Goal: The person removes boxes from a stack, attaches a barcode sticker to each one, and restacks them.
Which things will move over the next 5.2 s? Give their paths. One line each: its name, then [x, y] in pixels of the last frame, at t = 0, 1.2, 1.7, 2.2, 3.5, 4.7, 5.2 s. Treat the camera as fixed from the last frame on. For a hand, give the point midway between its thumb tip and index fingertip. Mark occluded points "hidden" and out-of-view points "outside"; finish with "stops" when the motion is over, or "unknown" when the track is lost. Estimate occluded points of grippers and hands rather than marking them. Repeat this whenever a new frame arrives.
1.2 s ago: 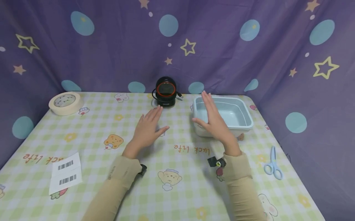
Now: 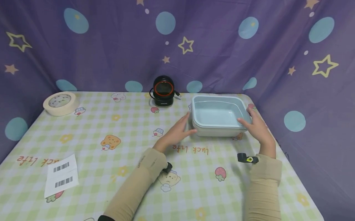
light blue plastic tub: [221, 114] [196, 113] [180, 114] [168, 117] [161, 118] stops
grey plastic tub: [220, 133] [195, 131] [179, 132] [166, 136] [159, 137] stops
left hand: [189, 120] [169, 119] [153, 122] [139, 125] [133, 127] stops
right hand: [239, 112] [218, 114] [201, 114] [190, 117] [187, 116] [188, 115] [189, 113]

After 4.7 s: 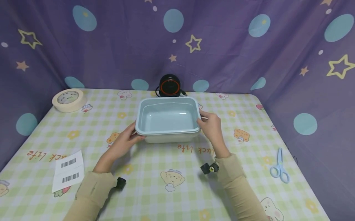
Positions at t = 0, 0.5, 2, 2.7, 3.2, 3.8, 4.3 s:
light blue plastic tub: [169, 117] [169, 116] [224, 94] [233, 112] [229, 119] [226, 119] [225, 118]
grey plastic tub: [169, 139] [168, 139] [169, 122] [169, 122] [169, 122] [169, 120] [168, 119]
right hand: [195, 115] [196, 113] [250, 105] [256, 116] [252, 118] [248, 117] [247, 116]

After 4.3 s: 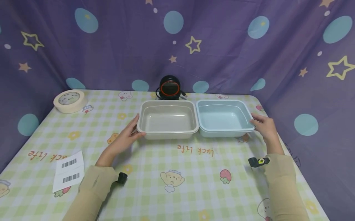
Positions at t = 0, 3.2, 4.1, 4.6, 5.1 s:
barcode label backing sheet: [69, 171] [76, 172] [142, 129] [170, 128] [179, 124]
white barcode sticker: [69, 163] [80, 163] [142, 120] [170, 119] [180, 114]
left hand: [137, 123] [65, 161] [127, 121] [154, 120] [163, 125]
right hand: [247, 117] [225, 115] [193, 117] [179, 122] [187, 118]

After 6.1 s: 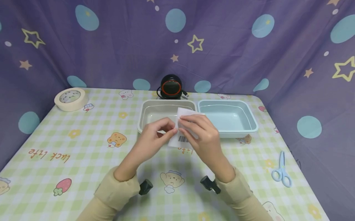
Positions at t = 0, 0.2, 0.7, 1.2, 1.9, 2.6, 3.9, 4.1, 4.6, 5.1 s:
barcode label backing sheet: [182, 128] [182, 128] [181, 130] [180, 130] [183, 130] [181, 126] [140, 113] [127, 116] [108, 134] [110, 146]
white barcode sticker: [186, 115] [186, 114] [184, 115] [183, 116] [188, 115] [199, 111] [214, 102] [213, 102] [209, 102] [208, 104]
left hand: [173, 131] [174, 131] [174, 131] [174, 131] [171, 130] [166, 127] [124, 112] [111, 114] [95, 130] [97, 143]
right hand: [175, 125] [175, 125] [174, 126] [176, 126] [192, 118] [206, 111] [218, 106] [217, 106] [214, 107] [212, 107]

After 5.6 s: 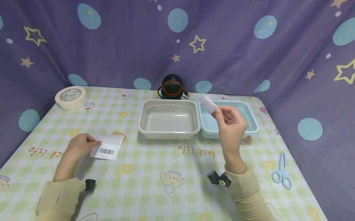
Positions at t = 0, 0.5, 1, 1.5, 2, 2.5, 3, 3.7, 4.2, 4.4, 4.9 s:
barcode label backing sheet: [108, 147] [103, 142] stops
white barcode sticker: [209, 104] [207, 105] [203, 106] [191, 110] [181, 117] [177, 122] [173, 131] [167, 149] [168, 146] [168, 144] [168, 142]
left hand: [92, 143] [94, 130] [130, 120] [174, 122] [172, 119] [167, 121] [164, 130] [155, 148] [155, 144] [155, 142] [156, 139]
right hand: [213, 108] [211, 108] [207, 111] [192, 118] [179, 125] [184, 119] [181, 128] [174, 146] [175, 143] [175, 141] [175, 139]

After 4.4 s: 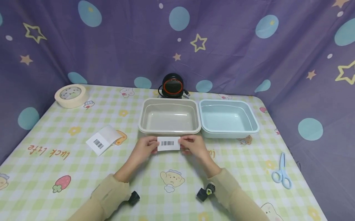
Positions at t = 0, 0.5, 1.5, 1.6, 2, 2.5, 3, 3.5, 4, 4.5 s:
left hand: [155, 142] [156, 138] [157, 136] stops
right hand: [175, 141] [175, 138] [176, 135] [176, 135] [176, 135] [178, 136] [178, 144] [157, 160] [160, 142] [160, 139]

